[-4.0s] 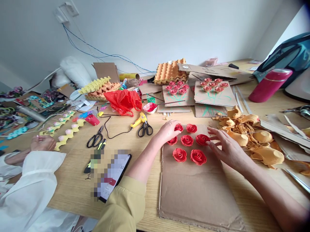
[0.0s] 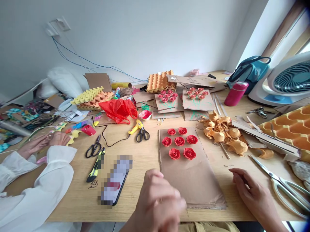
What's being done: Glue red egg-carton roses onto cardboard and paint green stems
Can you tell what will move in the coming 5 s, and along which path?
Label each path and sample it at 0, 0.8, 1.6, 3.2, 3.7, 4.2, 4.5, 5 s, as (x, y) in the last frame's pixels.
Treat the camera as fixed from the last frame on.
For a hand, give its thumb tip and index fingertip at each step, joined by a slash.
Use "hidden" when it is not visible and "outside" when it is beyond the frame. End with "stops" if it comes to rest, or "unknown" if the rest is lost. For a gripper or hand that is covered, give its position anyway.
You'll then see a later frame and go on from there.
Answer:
yellow hot glue gun: (138, 125) (138, 125) (138, 125) (139, 125) (144, 119) (187, 117) (202, 127) (208, 135)
left hand: (173, 216)/(180, 207) (162, 171)/(162, 181) (176, 207)/(172, 176) (134, 134)/(133, 133) (137, 132)/(137, 129) (174, 130)/(173, 125) (187, 138)/(187, 132) (186, 144)/(184, 131)
right hand: (234, 177)/(231, 173) (233, 177)/(228, 174) (214, 198)/(209, 179) unknown

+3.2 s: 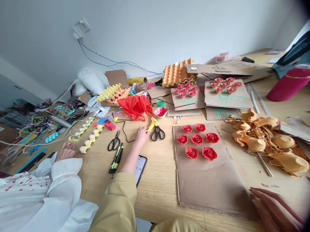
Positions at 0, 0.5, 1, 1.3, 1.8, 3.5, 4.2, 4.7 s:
yellow hot glue gun: (153, 123) (159, 119) (211, 120) (233, 135) (242, 145) hidden (284, 200) (265, 202)
left hand: (149, 132)/(147, 131) (151, 133)/(151, 129) (194, 136)/(192, 129) (210, 147)/(210, 139) (208, 152)/(206, 137) (164, 112)/(167, 113) (162, 132)/(166, 132) (167, 153)/(174, 153)

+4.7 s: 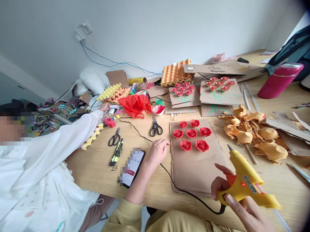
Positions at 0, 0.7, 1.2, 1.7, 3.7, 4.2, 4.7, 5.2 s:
yellow hot glue gun: (244, 180) (238, 176) (236, 165) hidden (232, 156) (233, 155) (239, 154) (238, 155)
left hand: (164, 146)/(170, 146) (170, 147)/(176, 147) (172, 141)/(176, 139) (188, 151)/(185, 140) unknown
right hand: (223, 195)/(225, 201) (229, 195)/(223, 191) (228, 180)/(220, 173) unknown

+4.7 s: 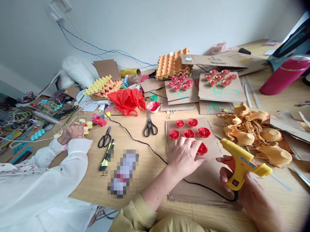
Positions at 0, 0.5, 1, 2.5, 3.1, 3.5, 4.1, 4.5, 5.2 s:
left hand: (206, 161)/(201, 143) (207, 158)/(202, 141) (192, 147)/(189, 138) (184, 115)/(189, 112) (189, 122)/(192, 119) (193, 127)/(196, 119) (192, 125)/(197, 114) (181, 126)/(183, 118) (183, 125)/(186, 119)

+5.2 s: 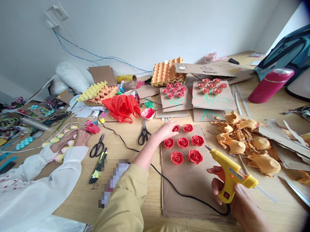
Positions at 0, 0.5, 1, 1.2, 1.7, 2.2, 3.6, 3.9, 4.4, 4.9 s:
left hand: (177, 133)/(181, 127) (169, 143)/(171, 136) (172, 146)/(175, 136) (173, 144)/(174, 135) (182, 147)/(184, 136) (172, 146)/(175, 135) (184, 146)/(186, 135) (195, 148)/(198, 137) (197, 145)/(202, 136) (185, 136)/(189, 127)
right hand: (236, 181)/(221, 168) (236, 181)/(221, 164) (235, 181)/(222, 162) (236, 182)/(222, 163) (236, 183)/(221, 164) (236, 183)/(220, 165) (238, 181)/(219, 169) (239, 181)/(221, 167) (239, 182)/(222, 166) (240, 181)/(223, 170)

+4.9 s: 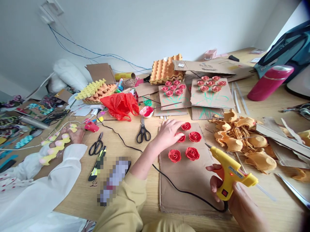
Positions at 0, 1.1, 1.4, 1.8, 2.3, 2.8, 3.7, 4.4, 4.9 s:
left hand: (182, 134)/(186, 125) (180, 160)/(178, 145) (195, 167)/(196, 150) (195, 159)/(195, 145) (176, 158)/(172, 144) (176, 158)/(175, 146) (178, 158)/(176, 146) (169, 143)/(168, 133) (169, 142)/(168, 132)
right hand: (235, 179)/(219, 168) (231, 180)/(216, 165) (233, 181)/(216, 167) (232, 181)/(216, 167) (231, 183)/(215, 166) (229, 181)/(214, 169) (229, 181)/(214, 170) (228, 179)/(212, 167) (228, 179)/(212, 166)

